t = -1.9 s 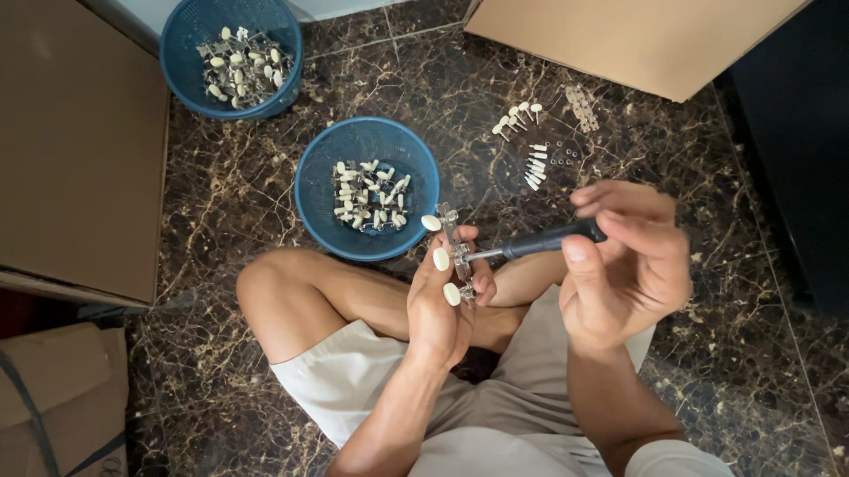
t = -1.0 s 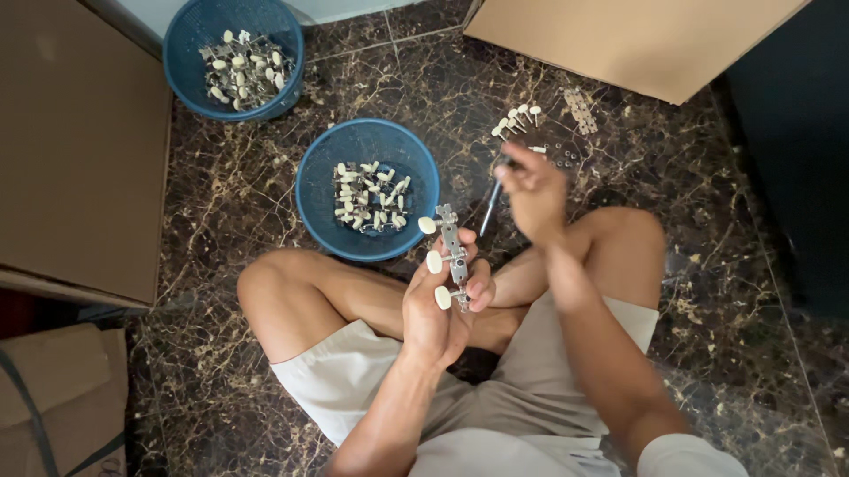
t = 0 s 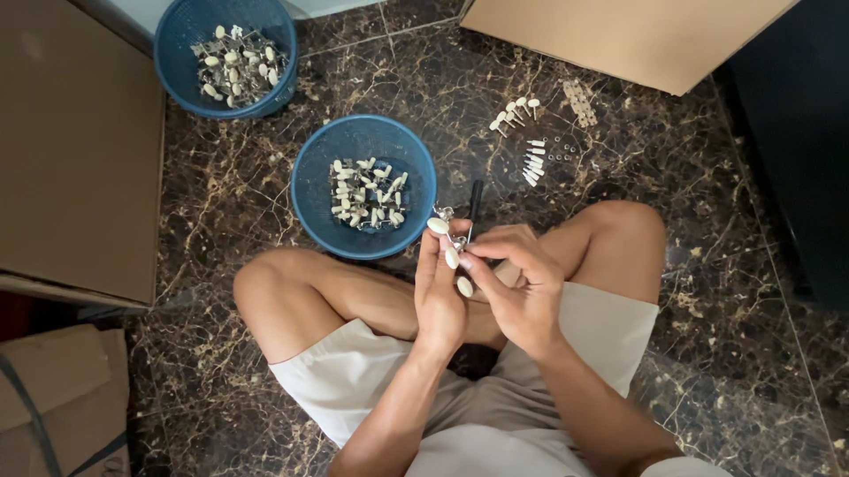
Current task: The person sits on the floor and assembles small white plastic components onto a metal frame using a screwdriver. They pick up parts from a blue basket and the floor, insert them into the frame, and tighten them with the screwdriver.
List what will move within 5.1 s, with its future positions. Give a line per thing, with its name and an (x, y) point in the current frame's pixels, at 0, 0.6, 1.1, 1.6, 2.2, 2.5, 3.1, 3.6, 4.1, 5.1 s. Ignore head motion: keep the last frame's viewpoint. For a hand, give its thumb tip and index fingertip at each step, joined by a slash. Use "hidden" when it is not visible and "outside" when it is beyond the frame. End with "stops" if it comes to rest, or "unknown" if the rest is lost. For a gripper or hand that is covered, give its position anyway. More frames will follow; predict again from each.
metal tuner frame with three white knobs: (452, 249) (467, 245) (447, 243) (451, 243) (445, 245) (458, 260) (469, 275) (483, 291) (454, 272) (434, 261)
white plastic tuner post: hidden (446, 249) hidden hidden hidden hidden hidden hidden (529, 186) (516, 188)
left hand: (442, 242)/(463, 229) (448, 240)/(462, 228) (430, 236)/(451, 222) (433, 235)/(452, 220) (431, 233)/(452, 216) (443, 246)/(465, 233) (448, 252)/(466, 243) (466, 259)/(470, 247) (441, 248)/(477, 254) (434, 273)/(449, 236)
right hand: (458, 257)/(469, 248) (473, 254)/(477, 248) (509, 211)/(514, 210) (558, 166)/(558, 176) (554, 156)/(557, 155) (476, 252)/(472, 236) (469, 277)/(466, 271) (474, 291)/(470, 284) (527, 190)/(533, 187) (474, 194)/(492, 165)

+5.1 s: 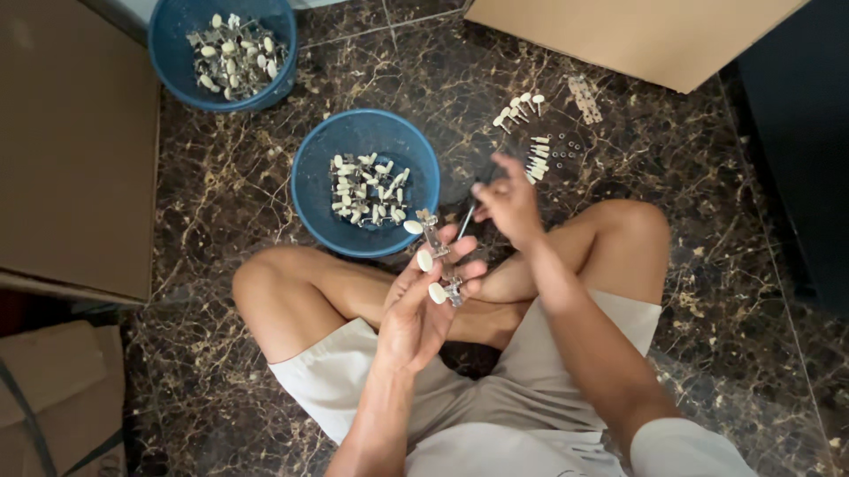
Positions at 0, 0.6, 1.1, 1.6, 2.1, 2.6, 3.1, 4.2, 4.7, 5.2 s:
metal tuner frame with three white knobs: (436, 257) (439, 251) (441, 250) (441, 249) (440, 247) (445, 249) (445, 247) stops
black-handled screwdriver: (475, 203) (568, 261) (555, 268) (553, 276) (553, 262) (560, 256) (557, 267) (549, 265) stops
left hand: (437, 269)/(452, 232) (439, 263)/(455, 219) (444, 263)/(460, 218) (445, 260)/(458, 216) (444, 256)/(457, 215) (449, 259)/(460, 216) (447, 255)/(465, 214) stops
right hand: (476, 189)/(494, 159) (590, 257)/(665, 209) (579, 264)/(656, 219) (592, 271)/(643, 237) (595, 237)/(638, 214) (598, 228)/(641, 201) (607, 251)/(632, 211) (610, 241)/(634, 209) (607, 232)/(616, 204) (611, 233)/(625, 212)

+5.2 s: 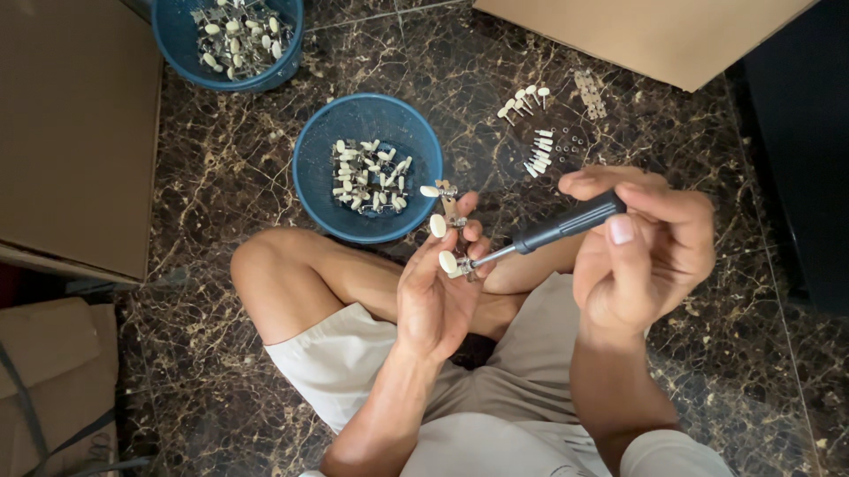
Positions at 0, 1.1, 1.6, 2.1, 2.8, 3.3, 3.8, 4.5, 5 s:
right hand: (616, 216)/(631, 196) (608, 216)/(632, 194) (605, 209)/(616, 186) (608, 207)/(626, 186) (591, 215)/(619, 189) (586, 208)/(613, 186) (585, 210)/(616, 187) (582, 216)/(602, 189) (579, 215)/(603, 190)

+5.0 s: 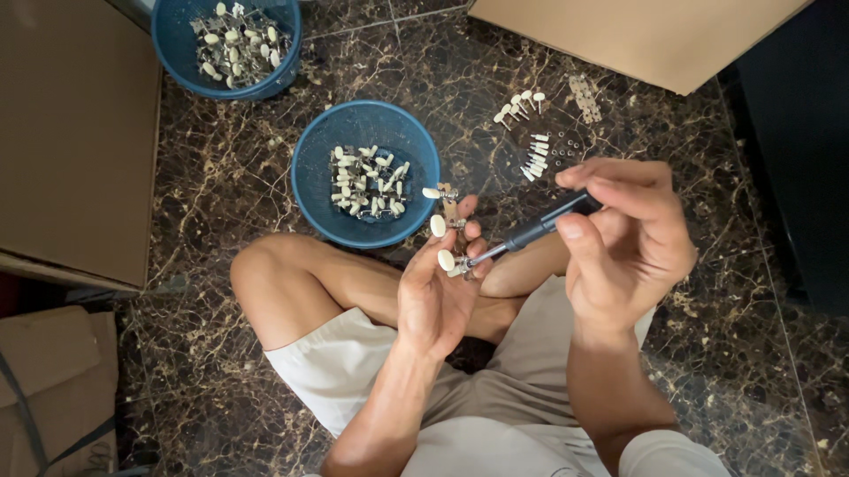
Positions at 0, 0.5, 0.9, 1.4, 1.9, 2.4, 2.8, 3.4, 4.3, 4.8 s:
black-handled screwdriver: (539, 229) (542, 229) (539, 232) (541, 227) (539, 227) (539, 227) (540, 225) (540, 230) (552, 237) (486, 198)
right hand: (574, 216)/(597, 191) (569, 214)/(602, 190) (575, 213)/(597, 191) (573, 208)/(606, 187) (585, 217)/(614, 188) (591, 213)/(594, 184) (592, 212)/(614, 182) (569, 220)/(605, 196) (599, 237)/(632, 212) (491, 170)/(499, 153)

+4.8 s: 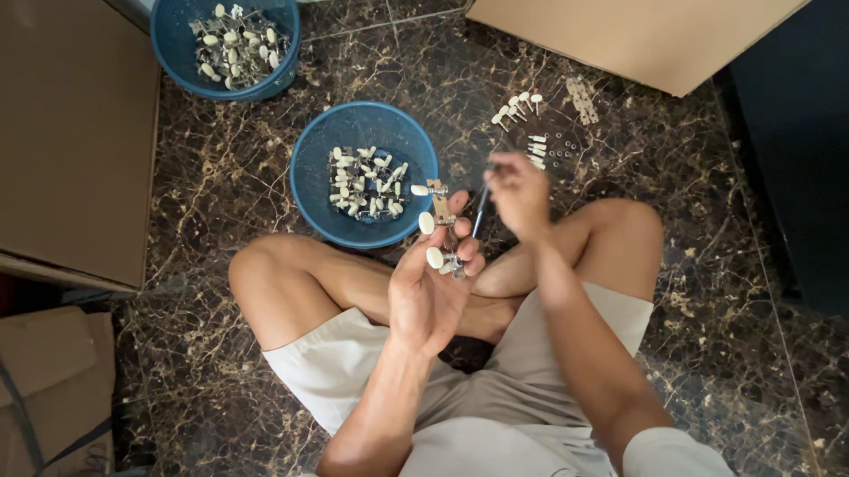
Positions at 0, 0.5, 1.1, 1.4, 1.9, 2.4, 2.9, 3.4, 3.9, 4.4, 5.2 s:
metal tuner frame with three white knobs: (440, 224) (441, 223) (442, 224) (435, 229) (434, 232) (448, 227) (458, 230) stops
small metal gear: hidden hidden hidden hidden hidden (464, 261) (477, 263) stops
left hand: (443, 228)/(460, 215) (441, 225)/(459, 211) (445, 232)/(456, 198) (437, 234)/(446, 199) (434, 236)/(447, 200) (449, 235)/(460, 199) (460, 237)/(465, 194) stops
right hand: (489, 172)/(496, 155) (490, 201)/(496, 188) (469, 262)/(468, 248) (495, 238)/(496, 224) (581, 176)/(585, 167) (504, 269)/(515, 249) (486, 270)/(485, 261) (485, 273)/(485, 263) (478, 271)/(489, 256) stops

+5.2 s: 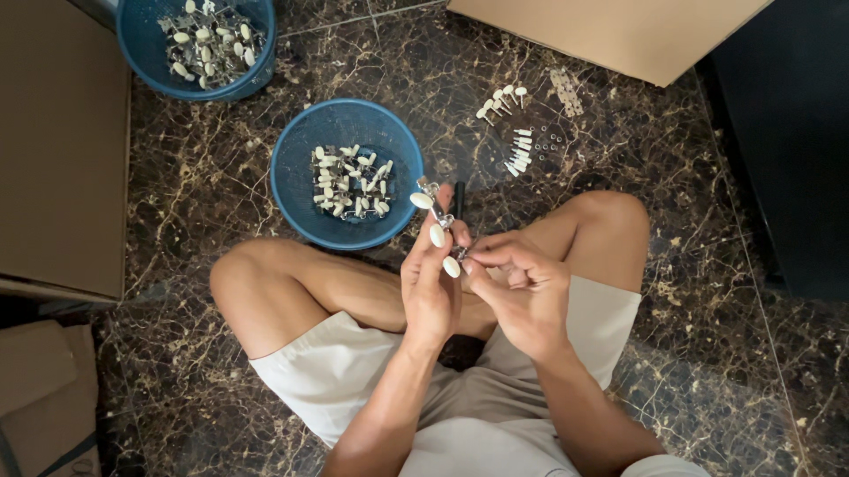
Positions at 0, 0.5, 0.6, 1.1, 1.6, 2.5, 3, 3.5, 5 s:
metal tuner frame with three white knobs: (442, 229) (412, 228) (413, 231) (413, 224) (395, 235) (429, 224) (404, 228) (422, 222) (425, 271)
left hand: (447, 236)/(447, 191) (410, 229)/(424, 231) (412, 233)/(424, 236) (412, 229)/(430, 200) (392, 239)/(403, 240) (431, 230)/(437, 193) (408, 235)/(405, 204) (414, 229)/(417, 208) (408, 230)/(439, 283)
right hand: (465, 266)/(471, 252) (541, 172)/(540, 168) (547, 156)/(550, 154) (551, 156)/(550, 156) (551, 153)/(550, 152) (438, 263)/(450, 251) (509, 196)/(512, 187) (506, 185)/(507, 178) (439, 246)/(435, 255)

